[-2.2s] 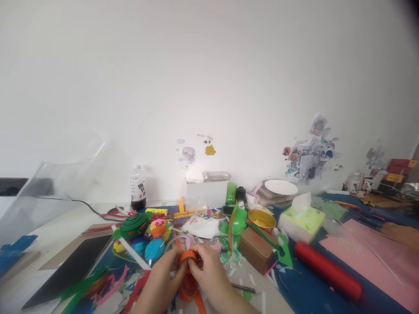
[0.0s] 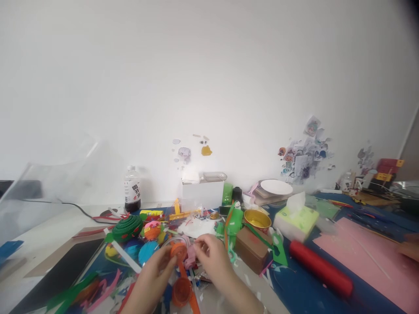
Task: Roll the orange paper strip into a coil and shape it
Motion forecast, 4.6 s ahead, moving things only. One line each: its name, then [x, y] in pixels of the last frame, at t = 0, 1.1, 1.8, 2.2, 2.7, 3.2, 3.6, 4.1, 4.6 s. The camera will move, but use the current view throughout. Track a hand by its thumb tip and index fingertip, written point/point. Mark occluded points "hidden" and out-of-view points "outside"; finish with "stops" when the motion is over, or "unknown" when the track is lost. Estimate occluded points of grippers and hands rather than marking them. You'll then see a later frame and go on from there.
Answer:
loose orange paper strip: [227, 225] [215, 199] [210, 212] [210, 219] [210, 228] stops
right hand: [198, 246]/[194, 245] [228, 224]/[217, 214] [224, 227]/[211, 222] [207, 238]/[199, 232] [186, 260]/[181, 256] [188, 258]/[181, 254] [188, 262]/[180, 256] [189, 261]/[181, 254] [188, 263]/[180, 257]

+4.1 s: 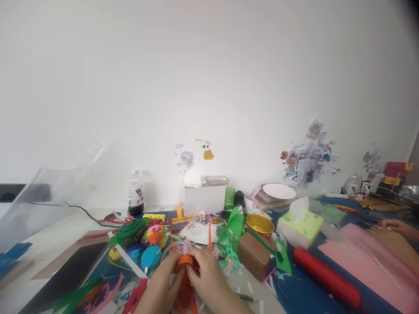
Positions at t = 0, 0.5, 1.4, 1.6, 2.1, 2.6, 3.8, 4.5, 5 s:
orange paper coil: [186, 261] [185, 263] [200, 248] [187, 259] [186, 263] stops
left hand: [182, 267]/[184, 257] [182, 266]/[185, 260] [186, 307]/[193, 268] [184, 267]/[187, 252] [182, 267]/[186, 265] [183, 263]/[186, 255] [180, 268]/[187, 256] stops
right hand: [191, 266]/[183, 258] [191, 268]/[182, 262] [201, 243]/[197, 246] [191, 262]/[186, 255] [190, 268]/[182, 261] [190, 267]/[183, 256] [195, 268]/[182, 256] stops

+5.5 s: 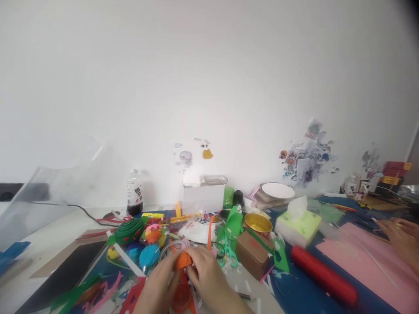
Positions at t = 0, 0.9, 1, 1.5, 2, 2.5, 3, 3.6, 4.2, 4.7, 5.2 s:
left hand: [177, 267]/[183, 253] [185, 265]/[187, 262] [184, 266]/[186, 265] [181, 263]/[185, 254] [178, 263]/[184, 252] [179, 266]/[187, 249] [182, 267]/[185, 251] [180, 267]/[183, 252] [178, 269]/[186, 251] [178, 270]/[187, 255] [186, 265]/[187, 267]
right hand: [193, 264]/[180, 253] [189, 266]/[183, 264] [189, 266]/[183, 265] [194, 262]/[182, 249] [194, 262]/[182, 251] [195, 260]/[182, 245] [196, 263]/[183, 246] [195, 266]/[181, 251] [199, 264]/[185, 243] [194, 269]/[183, 258] [186, 271]/[185, 270]

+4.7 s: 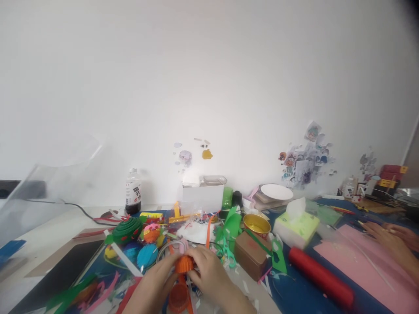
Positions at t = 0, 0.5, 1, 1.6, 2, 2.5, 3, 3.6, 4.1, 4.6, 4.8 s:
orange paper coil: [185, 263] [183, 263] [182, 262] [183, 260] [183, 262] [183, 260] [183, 260] [181, 259] [183, 260] [193, 246] [189, 252]
orange paper coil: [179, 297] [179, 297] [179, 297] [179, 297] [179, 297] [179, 297] [179, 297] [179, 297] [179, 297] [180, 286] [179, 269]
left hand: [175, 271]/[184, 256] [184, 266]/[185, 268] [183, 262]/[183, 269] [183, 261]/[182, 270] [184, 266]/[185, 265] [180, 264]/[183, 261] [176, 264]/[182, 253] [174, 267]/[180, 252] [174, 264]/[182, 243] [175, 303]/[184, 277] [183, 275]/[184, 256]
right hand: [191, 269]/[181, 259] [184, 272]/[182, 271] [183, 269]/[180, 266] [184, 264]/[179, 264] [186, 269]/[180, 264] [186, 264]/[180, 260] [189, 265]/[179, 252] [186, 267]/[178, 249] [182, 262]/[180, 246] [192, 248]/[194, 241] [190, 255]/[188, 246]

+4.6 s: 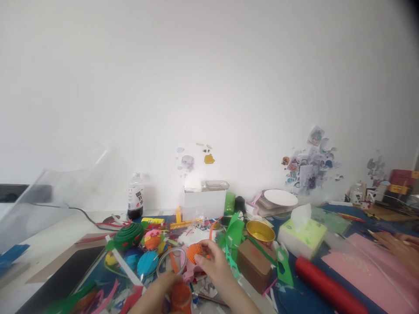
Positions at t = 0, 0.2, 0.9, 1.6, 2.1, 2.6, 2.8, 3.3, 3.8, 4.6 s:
orange paper coil: [195, 253] [190, 259] [187, 261] [186, 259] [187, 261] [187, 261] [187, 261] [186, 263] [186, 262] [195, 250]
orange paper coil: [181, 296] [180, 277] [178, 268] [177, 266] [178, 267] [178, 267] [177, 267] [177, 269] [178, 272] [178, 284]
left hand: outside/[186, 286] [185, 283]/[186, 264] [182, 270]/[186, 251] [181, 265]/[185, 250] [180, 267]/[184, 250] [179, 269]/[183, 250] [180, 270]/[184, 250] [183, 271]/[184, 250] [179, 263]/[188, 261] [182, 292]/[182, 277]
right hand: [194, 255]/[196, 248] [191, 263]/[190, 252] [188, 266]/[186, 255] [189, 264]/[184, 251] [188, 269]/[189, 253] [188, 267]/[189, 253] [188, 267]/[188, 255] [187, 267]/[189, 261] [185, 272]/[184, 259] [200, 246]/[194, 245]

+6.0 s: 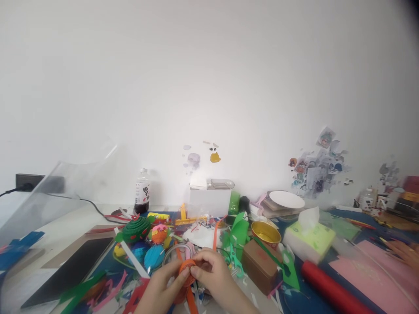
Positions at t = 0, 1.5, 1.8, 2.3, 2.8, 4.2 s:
orange paper coil: [180, 295] [180, 295] [180, 295] [180, 295] [180, 295] [181, 264]
left hand: [192, 266]/[195, 275] [186, 267]/[189, 259] [188, 269]/[191, 256] [187, 268]/[191, 255] [187, 264]/[191, 256] [188, 265]/[185, 249]
right hand: [190, 268]/[188, 267] [196, 265]/[187, 258] [197, 265]/[190, 251] [197, 261]/[189, 259] [192, 261]/[192, 261] [189, 269]/[191, 247]

